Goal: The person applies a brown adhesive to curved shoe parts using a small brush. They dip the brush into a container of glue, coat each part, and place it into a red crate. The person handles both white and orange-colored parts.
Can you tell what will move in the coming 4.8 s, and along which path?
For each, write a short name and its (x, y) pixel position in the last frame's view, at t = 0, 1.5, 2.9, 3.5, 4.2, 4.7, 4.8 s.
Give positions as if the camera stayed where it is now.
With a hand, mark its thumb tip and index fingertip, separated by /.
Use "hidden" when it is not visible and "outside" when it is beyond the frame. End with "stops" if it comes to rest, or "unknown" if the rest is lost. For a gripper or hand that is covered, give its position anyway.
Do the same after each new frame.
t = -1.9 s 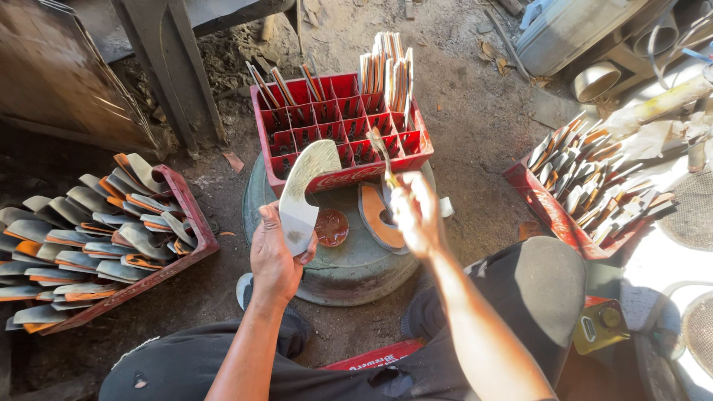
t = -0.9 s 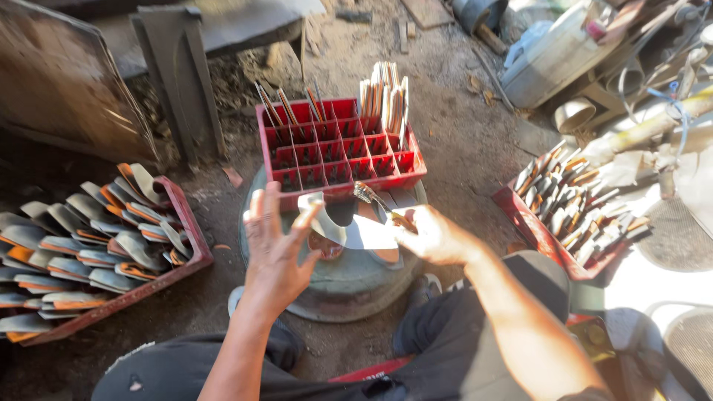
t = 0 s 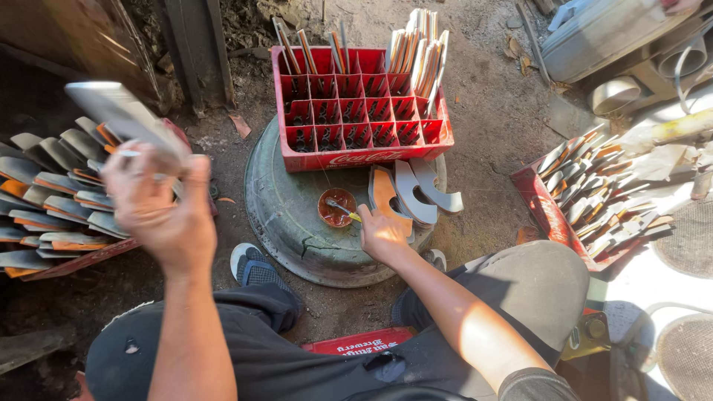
small brush with yellow handle: (348, 212) (395, 212) (401, 200) (419, 192) (424, 196) (415, 203) (427, 190)
white curved shoe part: (134, 120) (345, 201) (362, 209) (363, 205) stops
left hand: (197, 156)/(165, 141) (328, 228)/(325, 203) (338, 238)/(338, 211) stops
right hand: (363, 229)/(363, 214) (405, 230)/(403, 228) (417, 221)/(410, 213) (429, 217)/(424, 209) (437, 216)/(435, 208) (436, 218)/(434, 210) (441, 215)/(440, 208)

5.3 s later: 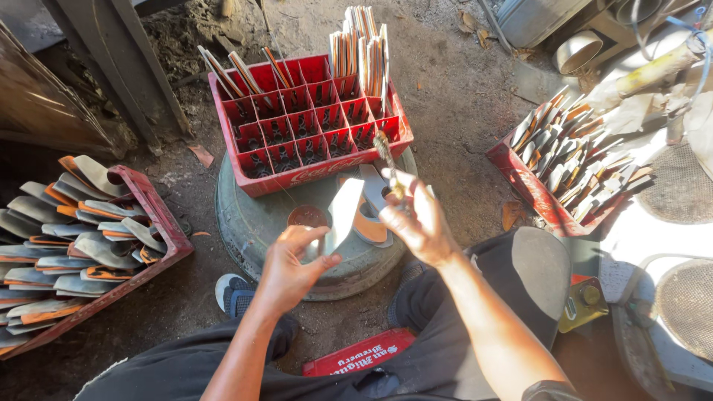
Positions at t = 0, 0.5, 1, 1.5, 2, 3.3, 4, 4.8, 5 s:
small brush with yellow handle: (391, 169) (370, 126) (332, 6) (310, 39) (350, 212) (330, 197) (333, 220) (336, 195) (313, 213)
white curved shoe part: (342, 215) (346, 187) (316, 42) hidden hidden hidden hidden hidden hidden
orange curved shoe part: (367, 226) (367, 226) (367, 226) (367, 226) (367, 226) (242, 195) (198, 209) (271, 208) (273, 207)
left hand: (337, 259)/(328, 230) (336, 257)/(280, 183) (302, 229)/(252, 186) (310, 232)/(269, 193) (288, 219)/(263, 197) (240, 212)/(238, 206) (165, 214)/(181, 213) (244, 219)/(242, 205) (247, 220)/(241, 206)
right hand: (391, 210)/(390, 182) (357, 166)/(346, 152) (313, 26)/(315, 11) (304, 64)/(302, 39) (361, 233)/(360, 213) (329, 223)/(337, 217) (353, 231)/(353, 225) (345, 218)/(338, 207) (334, 220)/(329, 211)

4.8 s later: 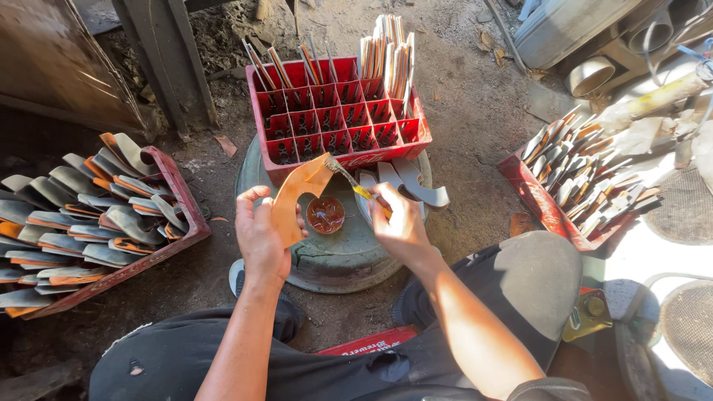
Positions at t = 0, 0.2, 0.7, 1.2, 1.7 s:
small brush with yellow handle: (356, 186) (336, 199) (372, 166) (370, 166) (361, 202)
right hand: (364, 208)/(357, 197) (355, 207)/(351, 198) (385, 188)/(384, 179) (395, 184)/(392, 175) (386, 208)/(379, 198)

